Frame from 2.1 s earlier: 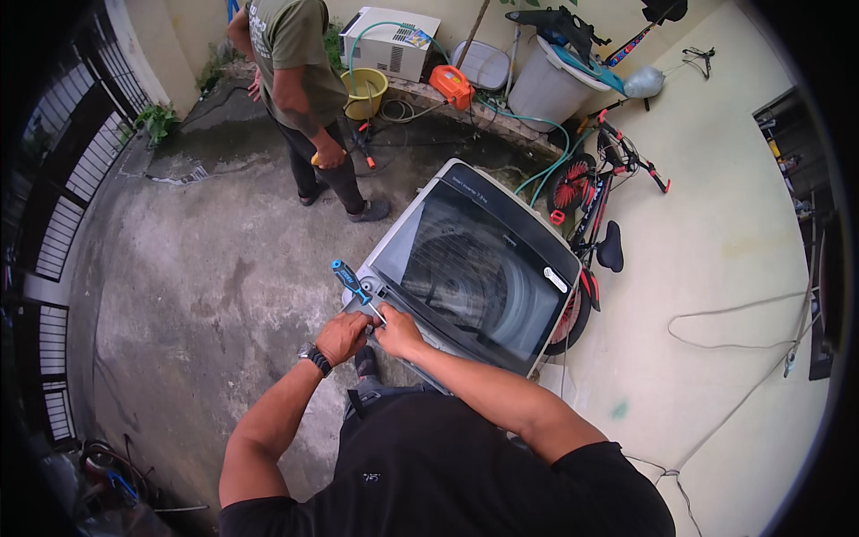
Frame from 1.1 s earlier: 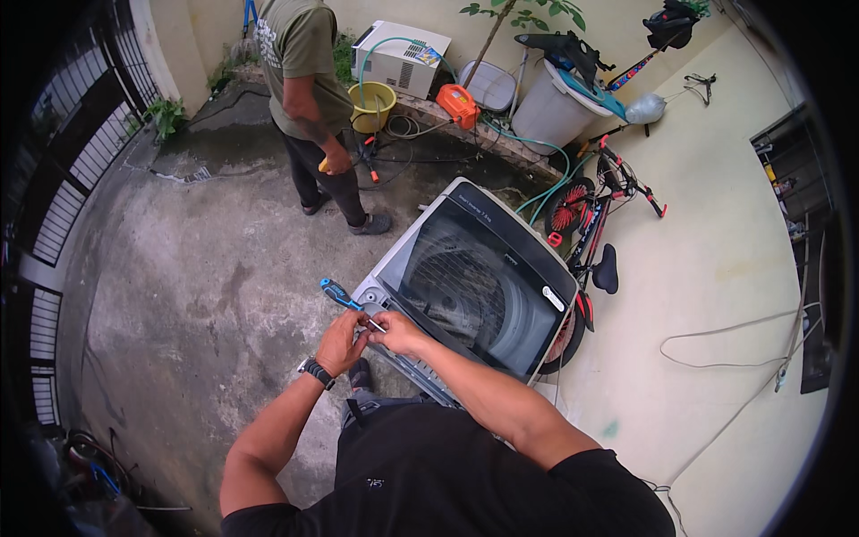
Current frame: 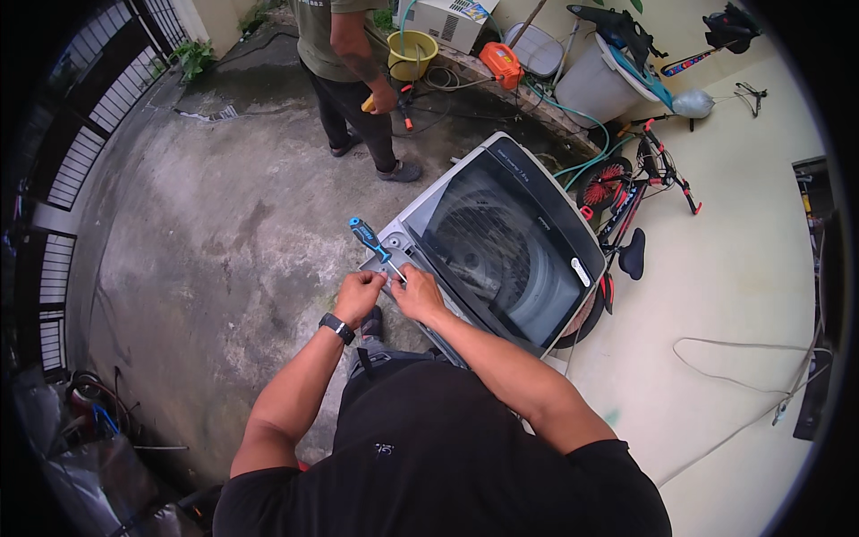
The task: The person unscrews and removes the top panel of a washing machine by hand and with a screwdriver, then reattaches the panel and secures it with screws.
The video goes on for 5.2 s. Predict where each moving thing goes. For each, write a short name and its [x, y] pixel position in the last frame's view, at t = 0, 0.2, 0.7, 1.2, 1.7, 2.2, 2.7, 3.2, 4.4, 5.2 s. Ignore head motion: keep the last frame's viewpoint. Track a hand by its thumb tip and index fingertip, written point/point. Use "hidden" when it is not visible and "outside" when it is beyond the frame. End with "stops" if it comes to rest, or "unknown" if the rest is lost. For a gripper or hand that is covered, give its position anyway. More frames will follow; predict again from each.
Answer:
blue and black screwdriver: [376, 247] [375, 244] [381, 243] [371, 241] [367, 241] [369, 239] [369, 241] [370, 242] [367, 243] [358, 241]
washing machine control panel: [432, 333] [431, 334] [431, 325] [428, 323] [429, 321] [428, 319] [432, 318] [435, 316] [435, 321] [417, 318]
left hand: [382, 275]/[382, 287] [379, 274]/[378, 281] [379, 278]/[374, 275] [375, 275]/[368, 273] [377, 275]/[371, 271] [376, 277]/[370, 277] [379, 277]/[372, 276] [380, 278]/[373, 276] [376, 278]/[370, 276] [373, 277]/[365, 275]
right hand: [391, 281]/[399, 278] [391, 279]/[399, 276] [394, 275]/[401, 274] [394, 275]/[395, 267] [391, 268]/[393, 261] [392, 273]/[394, 258] [393, 279]/[396, 261] [393, 279]/[396, 263] [398, 264]/[398, 256] [385, 262]/[387, 254]

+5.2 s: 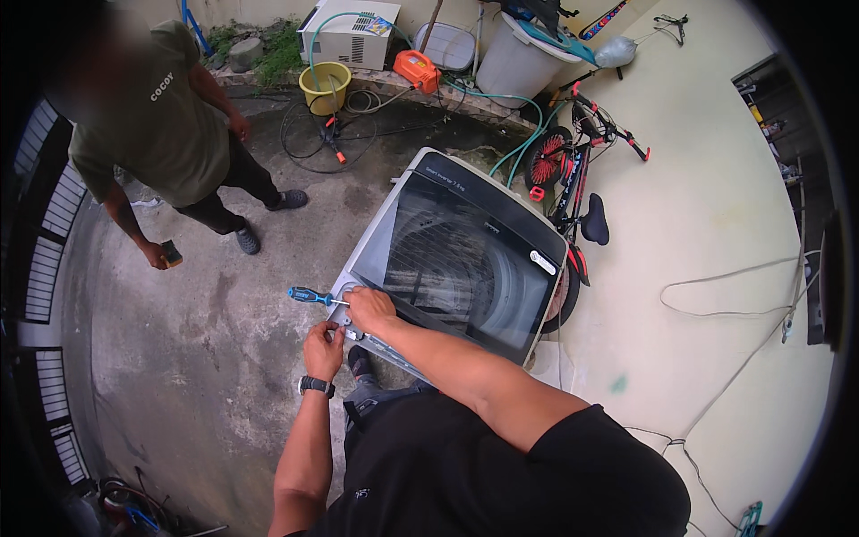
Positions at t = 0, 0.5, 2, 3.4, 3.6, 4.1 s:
blue and black screwdriver: [319, 297] [321, 295] [410, 258] [364, 303] [363, 312] [368, 318]
washing machine control panel: [396, 356] [401, 353] [425, 356] [416, 365] stops
left hand: [343, 329]/[335, 328] [341, 324]/[336, 306] [346, 333]/[349, 328] stops
right hand: [351, 311]/[351, 302] [348, 310]/[356, 307] [373, 311]/[373, 309] [357, 327]/[358, 317] stops

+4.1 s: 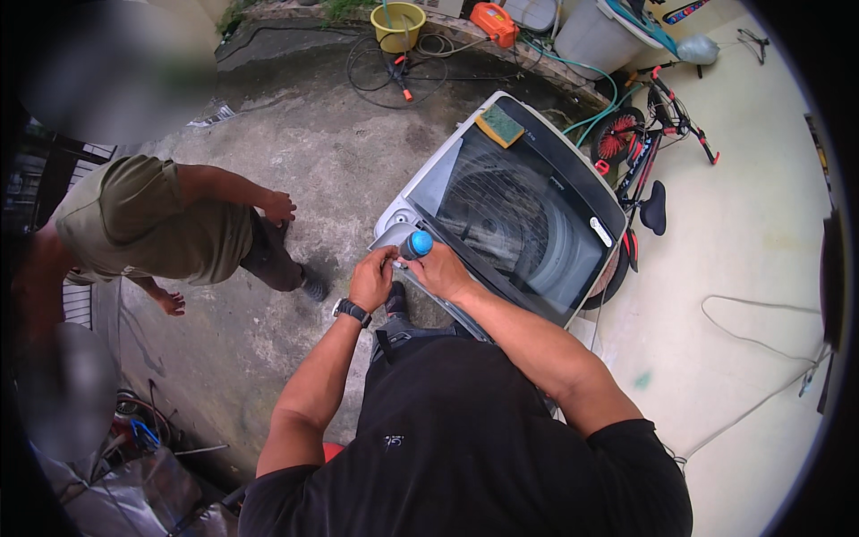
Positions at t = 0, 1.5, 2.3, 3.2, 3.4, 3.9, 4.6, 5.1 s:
blue and black screwdriver: [415, 248] [406, 256] [398, 265] [412, 260] [404, 258] [403, 267] [406, 258] [393, 258]
washing machine control panel: [456, 311] [473, 312] [465, 300] [465, 300] [466, 293] [468, 298] stops
left hand: [389, 262]/[393, 252] [408, 263]/[405, 249] [404, 266]/[400, 251] [394, 248]/[380, 233] [385, 243]/[379, 238] [386, 245]/[379, 241] [389, 245]/[383, 233] [391, 244]/[385, 232]
right hand: [405, 262]/[403, 253] [406, 269]/[404, 229] [399, 278]/[394, 243] [414, 268]/[412, 228] [412, 264]/[406, 226] [411, 281]/[388, 260] [419, 269]/[400, 257] [397, 271]/[388, 248]

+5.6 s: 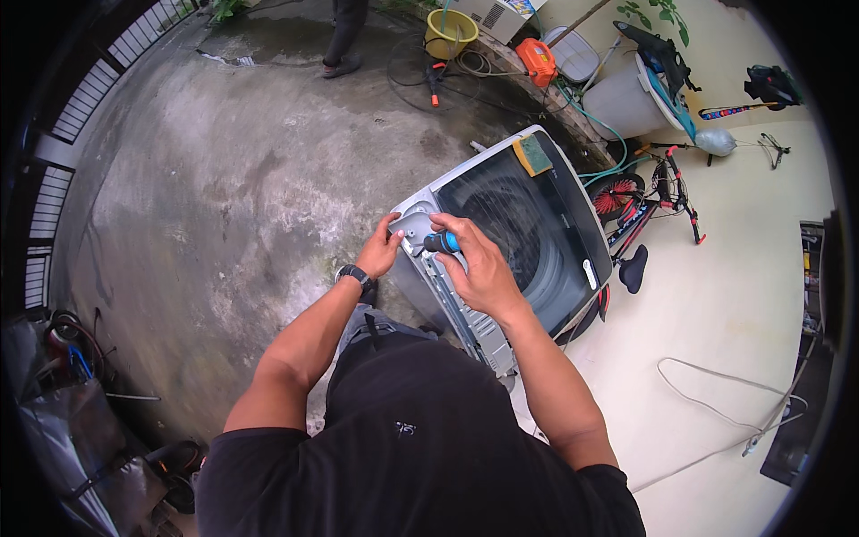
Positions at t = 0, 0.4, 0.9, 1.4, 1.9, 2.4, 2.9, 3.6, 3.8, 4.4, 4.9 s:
blue and black screwdriver: [436, 243] [465, 220] [548, 305] [518, 319] [513, 322] [516, 326] [553, 331] [679, 265] [685, 256] [526, 399] [511, 409]
washing machine control panel: [460, 305] [447, 293] [457, 303] [450, 301] [450, 301] [450, 301] [450, 301] [450, 298] [450, 301] [453, 306] [448, 311]
glass washing machine lid: [526, 228] [526, 228] [537, 232] [523, 232] [527, 238] [519, 231] [528, 221] [606, 196] [607, 197] [601, 204] [601, 204]
yellow and green sponge: [533, 156] [533, 156] [533, 156] [533, 156] [528, 151] [442, 123] [430, 84] [496, 120] [496, 120] hidden hidden
left hand: [403, 232]/[398, 215] [400, 231]/[392, 208] [396, 230]/[391, 213] [403, 193]/[395, 180] [525, 174]/[522, 168] [446, 138]/[439, 135] [439, 93]/[432, 90] [393, 215]/[386, 207] [393, 215]/[385, 201] [387, 211]/[390, 207] [382, 199]/[383, 200]
right hand: [430, 257]/[441, 217] [446, 224]/[478, 201] [534, 308]/[553, 288] [504, 335]/[524, 303] [505, 332]/[520, 307] [509, 335]/[520, 314] [544, 337]/[558, 322] [674, 253]/[679, 269] [675, 244]/[682, 254] [512, 401]/[526, 375] [496, 404]/[503, 393]

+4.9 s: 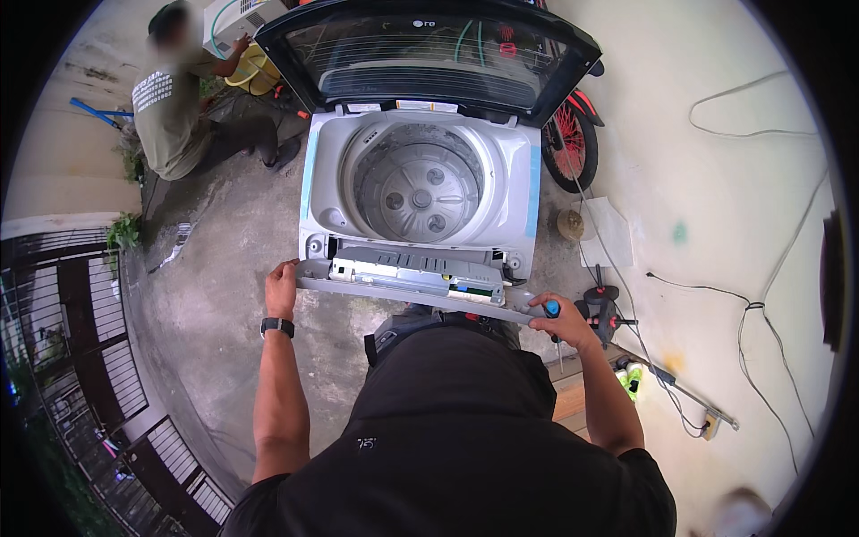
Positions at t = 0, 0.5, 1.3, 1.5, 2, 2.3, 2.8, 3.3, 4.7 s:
blue and black screwdriver: [553, 314] [545, 286] [530, 269] [525, 271] [527, 271] [533, 272] [537, 262] [625, 117] [530, 245]
washing machine control panel: [416, 285] [421, 272] [419, 266] [419, 268] [413, 270] [417, 267] stops
left hand: [289, 267]/[296, 262] [292, 254]/[287, 268] [323, 239]/[294, 243] [323, 238]/[294, 242] [321, 251]/[302, 251] [323, 250]/[302, 252] [323, 253]/[299, 260] [323, 251]/[298, 253] [326, 222]/[325, 241]
right hand: [531, 324]/[534, 304] [525, 283]/[533, 277] [509, 261]/[536, 257] [505, 275]/[538, 258] [507, 277]/[535, 258] [513, 276]/[540, 255] [513, 267]/[532, 264] [600, 49]/[608, 48] [508, 247]/[538, 221]

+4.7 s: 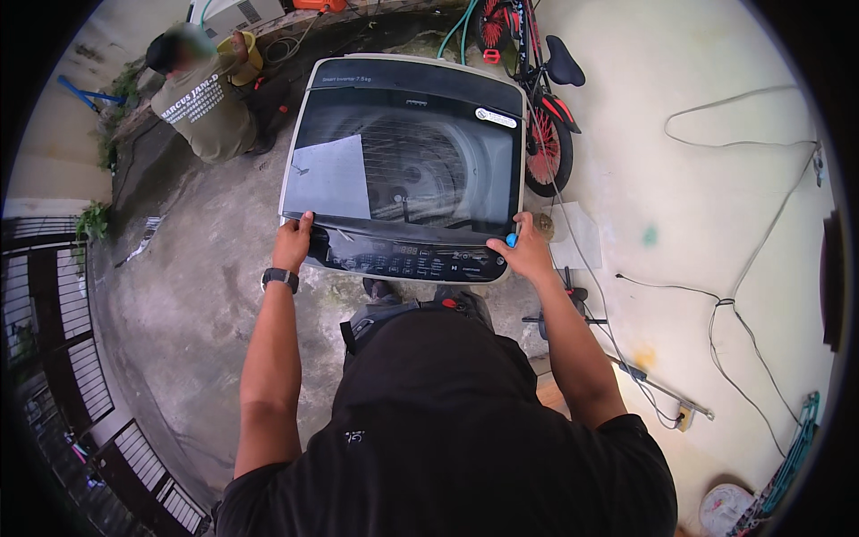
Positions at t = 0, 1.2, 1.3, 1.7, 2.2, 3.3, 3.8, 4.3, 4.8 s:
blue and black screwdriver: [511, 240] [475, 314] [472, 296] [530, 207] [522, 196] stops
left hand: [309, 211]/[306, 231] [271, 219]/[278, 229] [271, 222]/[280, 232] [268, 219]/[278, 226] [265, 225]/[274, 231] [262, 227]/[269, 238] stops
right hand: [491, 242]/[519, 218] [456, 312]/[460, 267] [461, 298]/[472, 260] [511, 199]/[535, 197] [509, 181]/[538, 181] [514, 182]/[533, 184] stops

